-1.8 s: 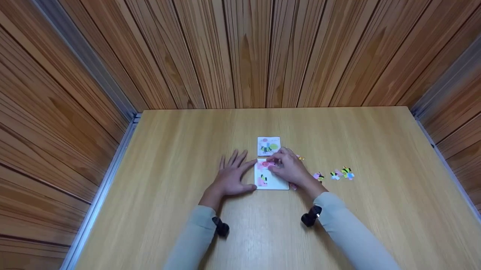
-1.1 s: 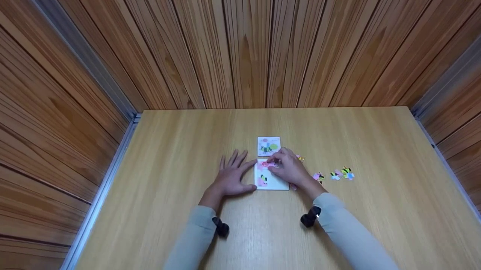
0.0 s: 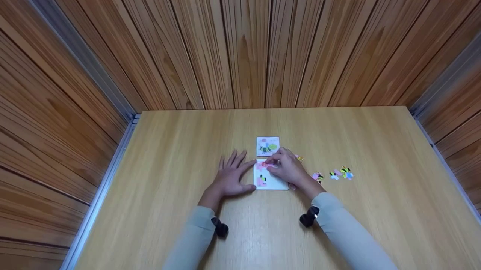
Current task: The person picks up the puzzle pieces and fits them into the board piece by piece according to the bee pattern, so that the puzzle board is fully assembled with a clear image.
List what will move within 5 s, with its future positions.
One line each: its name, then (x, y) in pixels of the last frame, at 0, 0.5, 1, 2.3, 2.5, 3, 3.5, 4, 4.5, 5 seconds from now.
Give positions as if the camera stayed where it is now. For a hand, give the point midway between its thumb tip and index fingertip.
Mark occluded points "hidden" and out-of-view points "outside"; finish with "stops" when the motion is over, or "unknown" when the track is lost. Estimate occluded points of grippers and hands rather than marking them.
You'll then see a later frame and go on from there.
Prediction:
right hand: (270, 167) (270, 167) (270, 166) (270, 166) (270, 166) (273, 165) (285, 162) (300, 162) (304, 173) (299, 187)

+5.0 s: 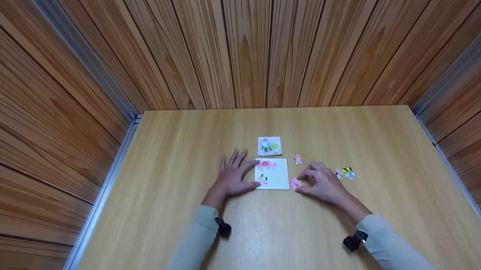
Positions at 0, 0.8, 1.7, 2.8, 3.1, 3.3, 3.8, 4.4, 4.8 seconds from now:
pink corner puzzle piece: (295, 183) (299, 180) (301, 179) (295, 172) (291, 168) (287, 167) (281, 165) stops
right hand: (300, 186) (305, 183) (305, 180) (299, 174) (294, 171) (291, 169) (285, 167) stops

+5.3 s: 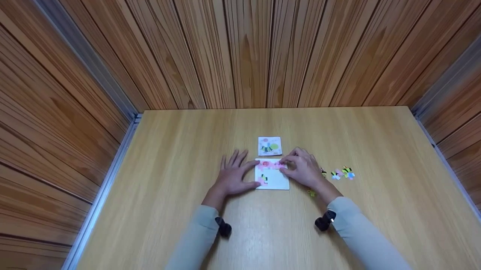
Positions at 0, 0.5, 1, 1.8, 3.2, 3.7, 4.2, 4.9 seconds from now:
right hand: (283, 167) (283, 167) (283, 168) (283, 168) (283, 167) (288, 165) (301, 162) (317, 163)

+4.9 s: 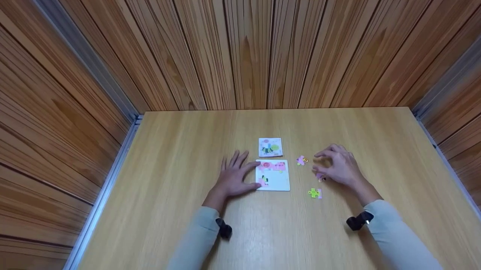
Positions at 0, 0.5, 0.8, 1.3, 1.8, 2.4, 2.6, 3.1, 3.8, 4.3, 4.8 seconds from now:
yellow-green puzzle piece: (315, 194) (315, 194) (315, 194) (315, 194) (314, 193) (315, 192) (315, 190) (309, 186) (295, 178) (286, 175) (281, 174)
right hand: (318, 164) (324, 175) (323, 185) (322, 194) (322, 195) (322, 194) (322, 191) (316, 188) (303, 180) (293, 176) (287, 175)

